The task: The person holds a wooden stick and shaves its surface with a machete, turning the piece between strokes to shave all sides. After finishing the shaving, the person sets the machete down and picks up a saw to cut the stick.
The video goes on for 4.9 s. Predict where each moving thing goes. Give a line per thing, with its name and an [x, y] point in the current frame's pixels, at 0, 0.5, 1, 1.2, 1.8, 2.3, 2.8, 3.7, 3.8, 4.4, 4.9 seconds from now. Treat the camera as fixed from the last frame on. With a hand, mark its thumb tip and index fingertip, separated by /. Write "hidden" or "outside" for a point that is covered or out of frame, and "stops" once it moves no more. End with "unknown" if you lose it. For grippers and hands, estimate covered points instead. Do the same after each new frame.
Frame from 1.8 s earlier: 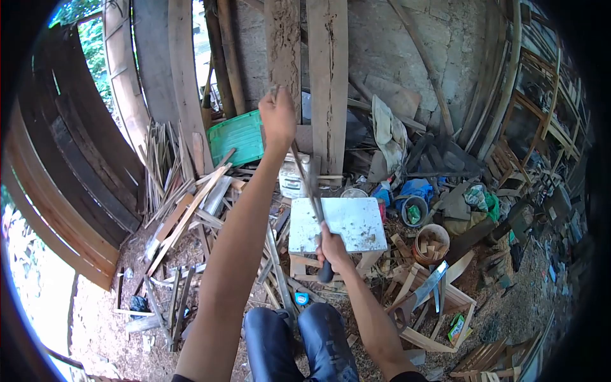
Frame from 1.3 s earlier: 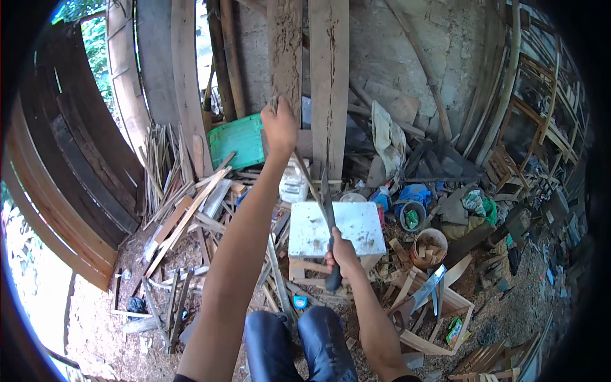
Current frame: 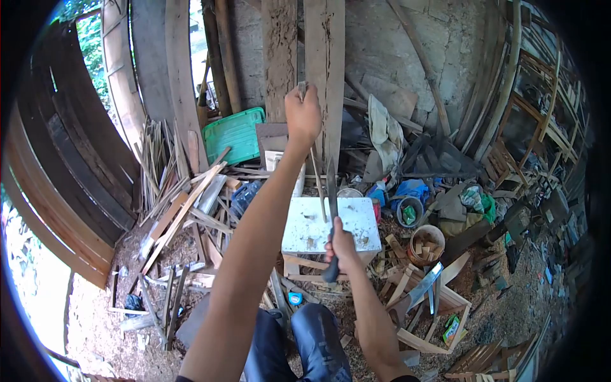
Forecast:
flat wooden stick: [314, 160] [313, 162] [307, 161] [310, 158] [317, 160] [337, 159] [328, 158] [321, 161] [320, 161] [330, 160] [329, 159]
black-handled machete: [333, 210] [336, 207] [337, 193] [331, 213] [343, 197] [363, 198] [360, 209] [337, 228] [342, 224] [356, 222] [352, 205]
left hand: [312, 86]/[315, 103] [305, 89]/[309, 105] [292, 88]/[298, 103] [298, 86]/[303, 104] [313, 83]/[317, 101] [348, 83]/[348, 100] [333, 83]/[329, 99] [317, 86]/[318, 101] [315, 84]/[315, 100] [335, 86]/[335, 100] unknown
right hand: [339, 217]/[332, 241] [340, 214]/[336, 238] [340, 205]/[333, 231] [331, 222]/[329, 245] [344, 210]/[337, 231] [357, 213]/[344, 233] [348, 222]/[337, 240] [339, 234]/[334, 255] [346, 230]/[342, 252] [358, 233]/[348, 251] [354, 217]/[346, 240]

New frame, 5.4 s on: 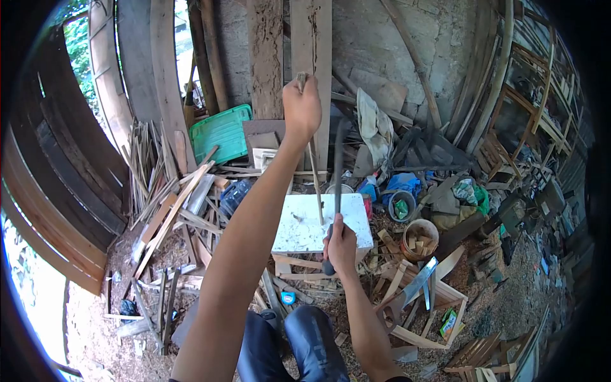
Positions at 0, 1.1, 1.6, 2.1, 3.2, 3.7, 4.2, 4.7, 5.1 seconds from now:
black-handled machete: [337, 201] [326, 224] [325, 222] [325, 223] [326, 226] [326, 230] [327, 232] [325, 231] [348, 201]
left hand: [312, 78]/[312, 93] [302, 77]/[304, 95] [300, 77]/[299, 95] [311, 80]/[312, 97] [299, 78]/[304, 93] [306, 75]/[307, 90] [307, 78]/[308, 94] [300, 80]/[301, 96] [302, 79]/[303, 95]
right hand: [335, 217]/[328, 240] [331, 232]/[325, 254] [325, 228]/[323, 250] [329, 231]/[326, 253] [329, 230]/[325, 251] [329, 237]/[325, 258] [330, 241]/[327, 260] [327, 240]/[323, 259] [349, 216]/[335, 237]

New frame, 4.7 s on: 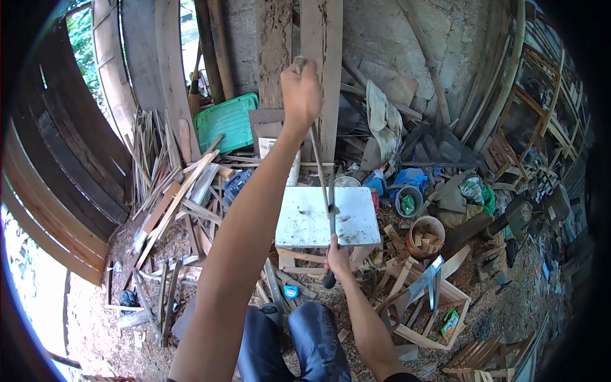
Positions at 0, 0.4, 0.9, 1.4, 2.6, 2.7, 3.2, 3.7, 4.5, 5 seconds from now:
flat wooden stick: [315, 144] [318, 144] [321, 144] [327, 146] [248, 230] [254, 226] [307, 210] [328, 223] [298, 182] [310, 171]
black-handled machete: [332, 225] [358, 195] [353, 193] [345, 210] [388, 239] [399, 239] [465, 184] [438, 171] [336, 228] [330, 213]
left hand: [313, 65]/[313, 83] [314, 64]/[316, 82] [325, 64]/[326, 81] [335, 64]/[334, 78] [129, 183]/[138, 195] [139, 189]/[148, 194] [274, 202]/[251, 195] [331, 193]/[321, 181] [251, 81]/[272, 87] [265, 66]/[279, 98]
right hand: [334, 234]/[329, 254] [359, 211]/[344, 232] [353, 208]/[343, 230] [349, 221]/[342, 244] [355, 246]/[357, 245] [370, 237]/[372, 237] [416, 184]/[432, 190] [389, 193]/[401, 199] [336, 243]/[335, 264] [336, 223]/[327, 250]

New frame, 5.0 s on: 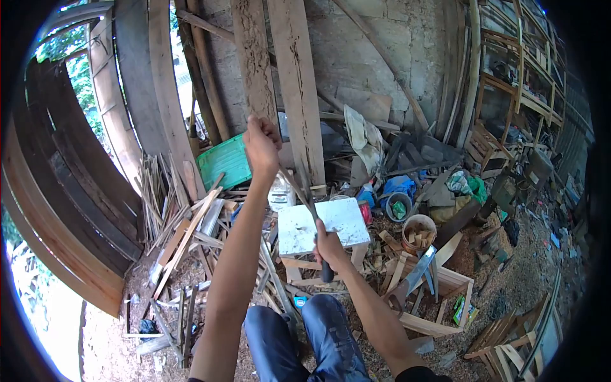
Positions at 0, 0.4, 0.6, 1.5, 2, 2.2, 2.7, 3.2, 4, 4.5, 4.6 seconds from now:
flat wooden stick: [288, 178] [289, 174] [287, 174] [286, 170] [291, 171] [295, 167] [290, 169] [294, 169] [293, 167] [290, 169] [287, 168]
black-handled machete: [314, 214] [315, 217] [315, 213] [315, 216] [331, 240] [328, 234] [317, 213] [319, 213] [323, 225] [325, 233] [324, 234]
left hand: [250, 114]/[262, 134] [252, 115]/[266, 132] [247, 113]/[257, 129] [251, 109]/[262, 120] [261, 109]/[276, 123] [269, 102]/[283, 116] [258, 109]/[273, 124] [267, 101]/[277, 114] [263, 102]/[277, 117] [255, 104]/[272, 118] [251, 104]/[264, 115]
right hand: [320, 220]/[317, 244] [316, 221]/[315, 244] [316, 220]/[319, 244] [317, 224]/[320, 244] [334, 244]/[329, 263] [331, 238]/[329, 258] [319, 217]/[321, 239] [323, 223]/[322, 245] [325, 231]/[324, 251] [328, 239]/[327, 260] [325, 242]/[325, 261]

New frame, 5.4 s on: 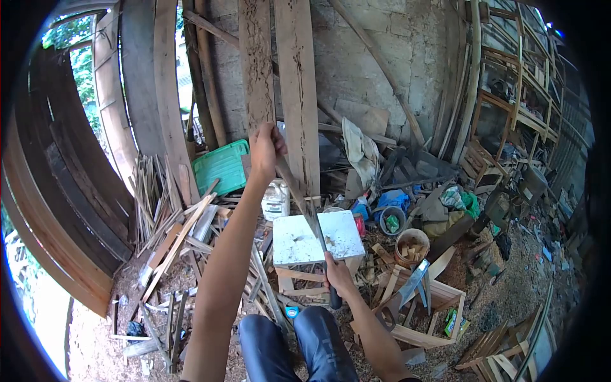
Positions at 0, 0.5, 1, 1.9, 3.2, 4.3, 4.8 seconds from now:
black-handled machete: [324, 245] [315, 225] [316, 213] [316, 214] [316, 228] [325, 251] [319, 230]
left hand: [268, 120]/[275, 134] [277, 117]/[281, 139] [290, 115]/[289, 135] [287, 114]/[290, 133] [281, 114]/[283, 132] [272, 112]/[275, 130] [283, 110]/[286, 128]
right hand: [327, 252]/[326, 273] [319, 231]/[316, 254] [325, 222]/[316, 244] [319, 222]/[315, 245] [316, 234]/[318, 253] [323, 252]/[325, 274] [321, 238]/[319, 258]

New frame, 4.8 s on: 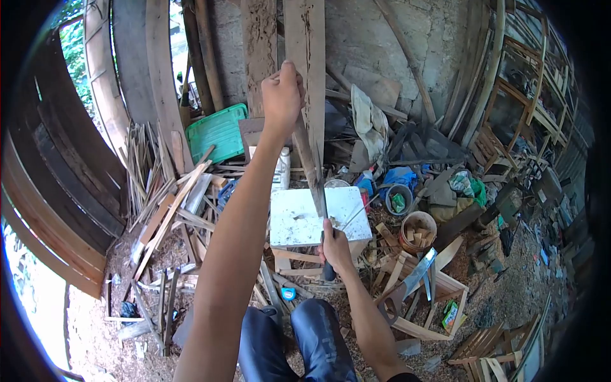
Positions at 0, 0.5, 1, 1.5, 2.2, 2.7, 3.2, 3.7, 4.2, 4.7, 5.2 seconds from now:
flat wooden stick: [304, 148] [300, 146] [302, 147] [300, 145] [293, 156] [295, 154] [295, 156] [294, 150] [296, 149] [296, 150] [305, 146]
black-handled machete: [325, 212] [321, 193] [324, 211] [331, 237] [328, 200] [319, 195] [321, 202] [328, 229] [315, 177] [325, 212] [327, 214]
left hand: [290, 63]/[292, 85] [280, 61]/[285, 84] [286, 61]/[292, 84] [281, 57]/[287, 83] [267, 68]/[278, 91] [268, 75]/[278, 95] [272, 80]/[283, 103] [270, 73]/[276, 95] [268, 69]/[286, 90] [273, 70]/[289, 92] [287, 65]/[301, 87]
right hand: [327, 222]/[323, 245] [328, 204]/[320, 230] [326, 220]/[319, 242] [332, 246]/[329, 264] [336, 214]/[328, 241] [324, 205]/[322, 231] [328, 211]/[324, 235] [332, 234]/[328, 254] [319, 190]/[314, 216] [330, 219]/[327, 243] [333, 222]/[329, 245]

